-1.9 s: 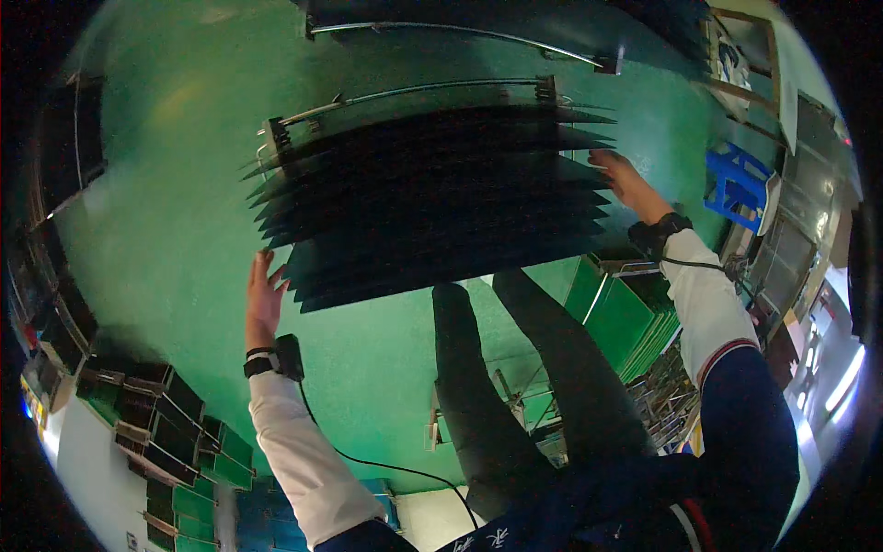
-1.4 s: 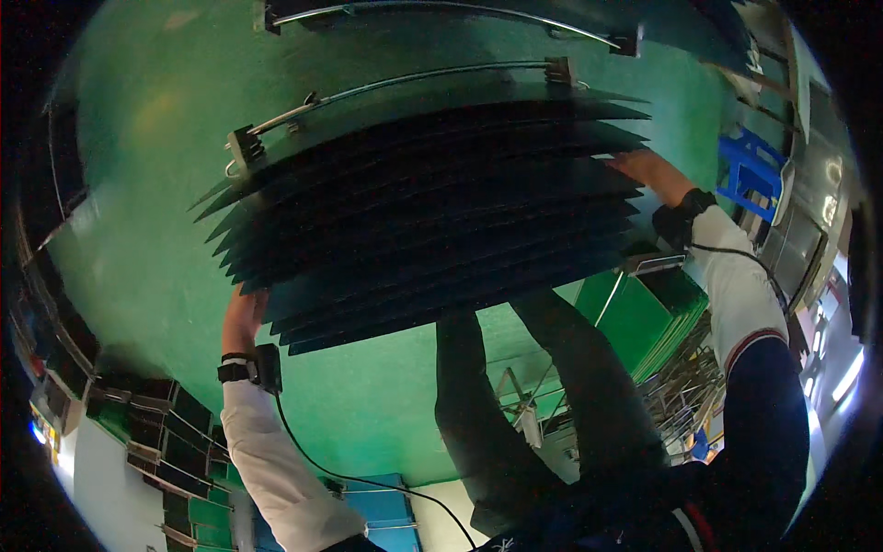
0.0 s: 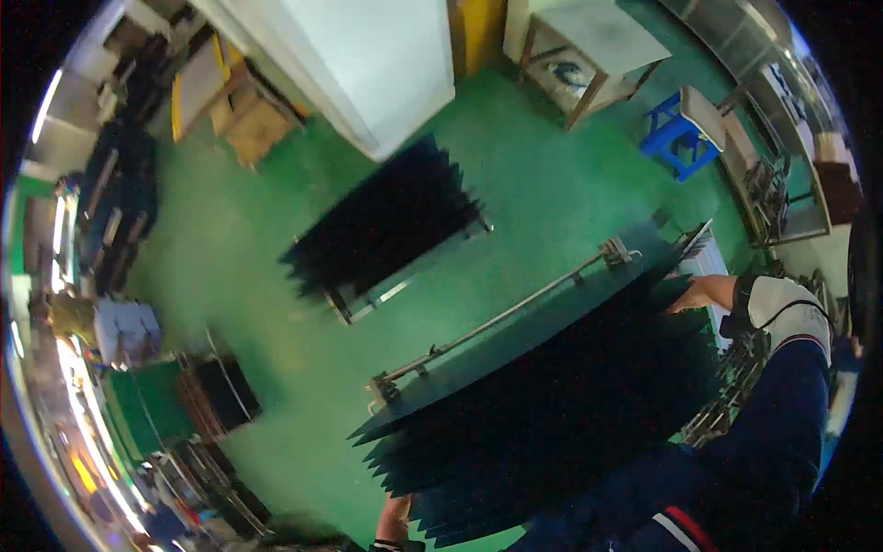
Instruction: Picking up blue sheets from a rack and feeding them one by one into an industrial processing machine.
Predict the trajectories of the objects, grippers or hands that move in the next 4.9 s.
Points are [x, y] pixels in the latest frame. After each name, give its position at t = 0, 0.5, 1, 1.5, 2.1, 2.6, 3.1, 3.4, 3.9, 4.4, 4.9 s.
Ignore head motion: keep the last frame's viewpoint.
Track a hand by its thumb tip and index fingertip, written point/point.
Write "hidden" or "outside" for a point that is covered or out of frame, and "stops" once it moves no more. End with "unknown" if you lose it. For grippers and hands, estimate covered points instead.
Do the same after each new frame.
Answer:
metal rack of blue sheets: [545, 393] [549, 321] [644, 212] [685, 123] [659, 49] [648, 19] [635, 23] [624, 23] [622, 10] [614, 6] [614, 6]
left hand: [419, 490]/[420, 481] [353, 409]/[358, 395] [400, 200]/[405, 197] [529, 63]/[526, 69] outside/[543, 4] outside [578, 7]/[580, 14] [565, 29]/[563, 35] [579, 6]/[570, 18] [581, 22]/[570, 31] [617, 120]/[617, 129]
right hand: [672, 310]/[657, 302] [711, 312]/[697, 304] [769, 297]/[757, 284] [783, 203]/[772, 203] [757, 106]/[751, 114] [708, 35]/[707, 45] [670, 25]/[675, 32] [654, 11]/[657, 15] outside outside outside

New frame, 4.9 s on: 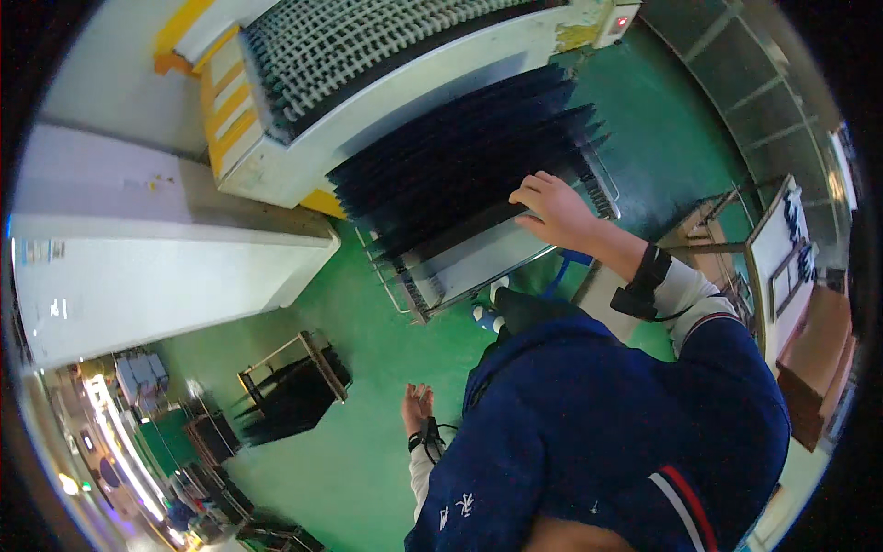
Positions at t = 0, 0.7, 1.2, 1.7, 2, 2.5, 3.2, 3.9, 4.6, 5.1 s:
blue sheet: [490, 221] [482, 240] [427, 66] [401, 4] outside outside outside outside stops
left hand: [406, 386]/[414, 383] [422, 385]/[426, 383] [418, 370]/[423, 367] [435, 376]/[435, 374] [457, 394]/[454, 392] [459, 379]/[448, 377] [449, 376]/[454, 373] [398, 218]/[373, 194] [414, 289]/[397, 274] [415, 285]/[405, 265]
right hand: [524, 219]/[519, 201] [519, 215]/[521, 200] [588, 17]/[575, 8] [454, 10]/[455, 10] outside/[418, 4] [395, 23]/[391, 9] [378, 7]/outside [246, 112]/[236, 130] [257, 210]/[251, 230] [283, 207]/[279, 222]

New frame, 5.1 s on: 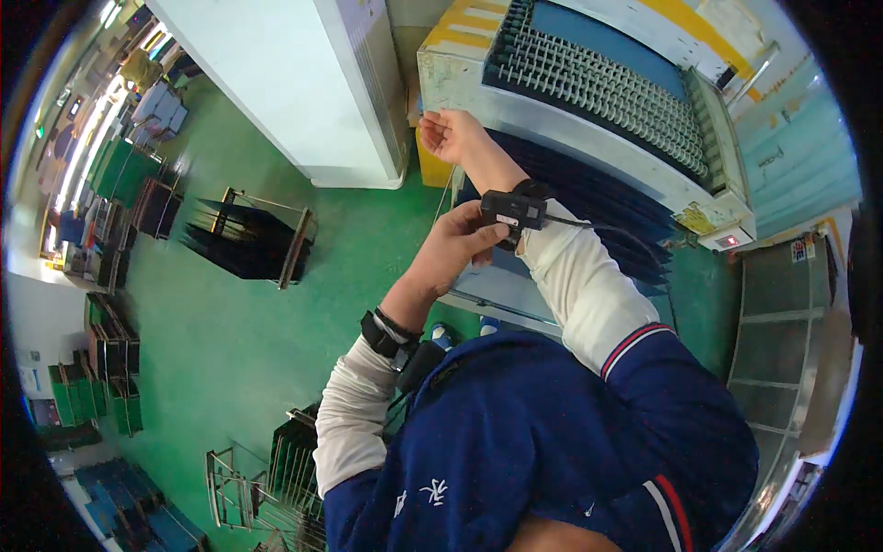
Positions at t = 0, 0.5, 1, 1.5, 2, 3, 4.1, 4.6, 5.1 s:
left hand: [503, 232]/[505, 217] [497, 236]/[506, 222] [499, 233]/[502, 218] [491, 209]/[499, 197] [493, 220]/[501, 205] [520, 234]/[534, 219] [531, 242]/[537, 227] [518, 233]/[524, 225] [503, 231]/[506, 222]
right hand: [440, 110]/[427, 115] [441, 109]/[429, 115] [437, 115]/[427, 119] [442, 131]/[432, 138] [437, 143]/[439, 148] [442, 131]/[438, 126] [476, 113]/[466, 113] [473, 118]/[463, 120] [457, 127]/[449, 129]

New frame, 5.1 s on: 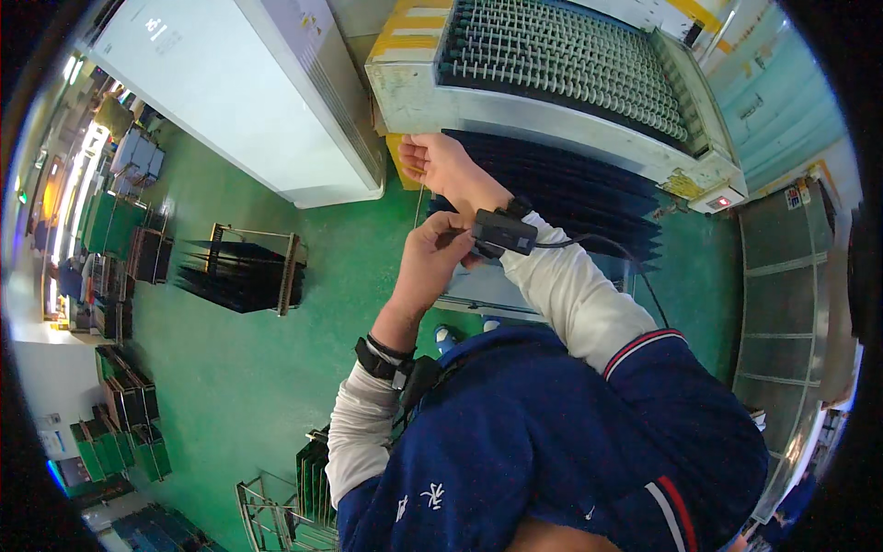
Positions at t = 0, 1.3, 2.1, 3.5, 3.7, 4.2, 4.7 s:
left hand: [471, 239]/[473, 229] [493, 226]/[489, 211] [513, 228]/[514, 216] [473, 302]/[474, 300] [398, 294]/[399, 297] [371, 360]/[372, 363] [376, 358]/[375, 364]
right hand: [413, 136]/[406, 140] [435, 183]/[438, 180] [450, 159]/[454, 165] [496, 123]/[491, 133] [529, 198]/[530, 207] [538, 246]/[547, 242] [532, 251]/[542, 248]

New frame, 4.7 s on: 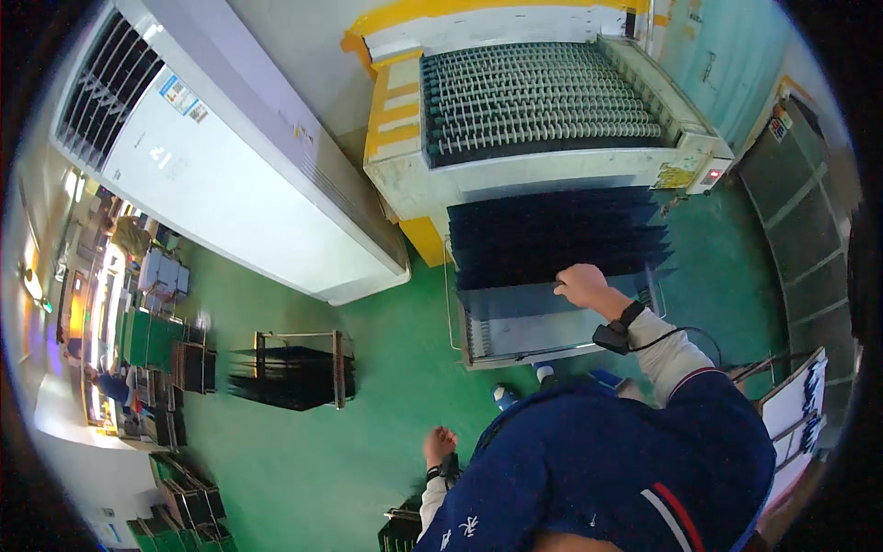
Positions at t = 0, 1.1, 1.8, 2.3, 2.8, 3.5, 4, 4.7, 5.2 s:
blue sheet: [545, 297] [563, 87] [537, 63] [538, 62] [529, 57] [516, 57] stops
left hand: [439, 428]/[439, 434] [439, 414]/[441, 420] [443, 434]/[447, 441] [441, 425]/[443, 431] [450, 440]/[453, 444] [450, 426]/[452, 428] [444, 424]/[447, 424] [447, 444]/[451, 448] [443, 443]/[446, 443]
right hand: [556, 292]/[565, 286] [626, 123]/[621, 122] [564, 101]/[559, 110] [533, 114]/[530, 104] [530, 103]/[527, 92] [564, 189]/[558, 192] [575, 282]/[571, 270] [574, 271]/[578, 259] [576, 270]/[577, 255]

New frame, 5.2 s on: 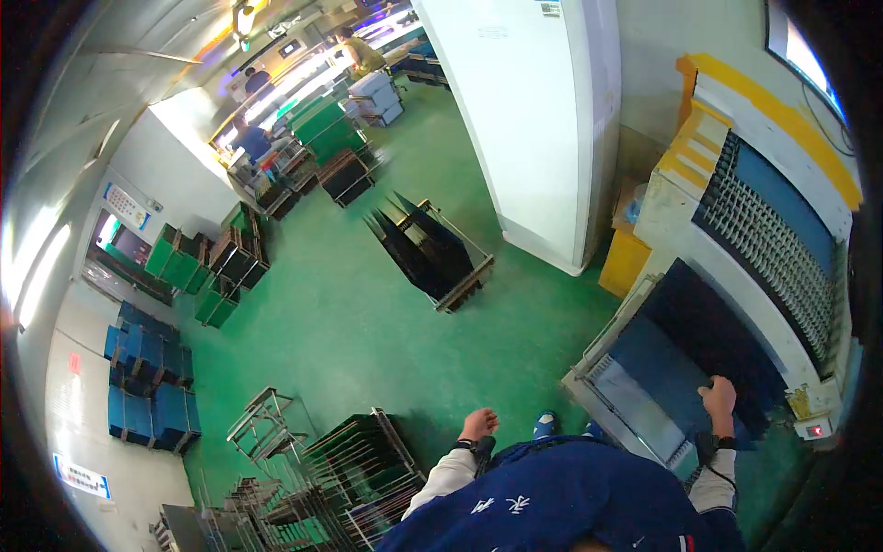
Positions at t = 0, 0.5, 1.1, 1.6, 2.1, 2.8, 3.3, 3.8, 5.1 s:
blue sheet: [673, 379] [678, 379] [676, 378] [676, 375] [678, 372] [673, 377] [675, 378] [709, 359] [795, 267]
left hand: [489, 409]/[491, 412] [491, 411]/[491, 414] [511, 410]/[512, 413] [507, 413]/[508, 417] [508, 414]/[506, 418] [501, 414]/[501, 416] [498, 414]/[496, 418] [504, 406]/[507, 408] [509, 405]/[507, 412]
right hand: [703, 392]/[713, 384] [707, 391]/[720, 380] [697, 397]/[705, 392] [695, 387]/[704, 377] [698, 384]/[707, 373] [694, 390]/[702, 383] [694, 395]/[702, 387] [746, 391]/[757, 375] [792, 310]/[788, 309]

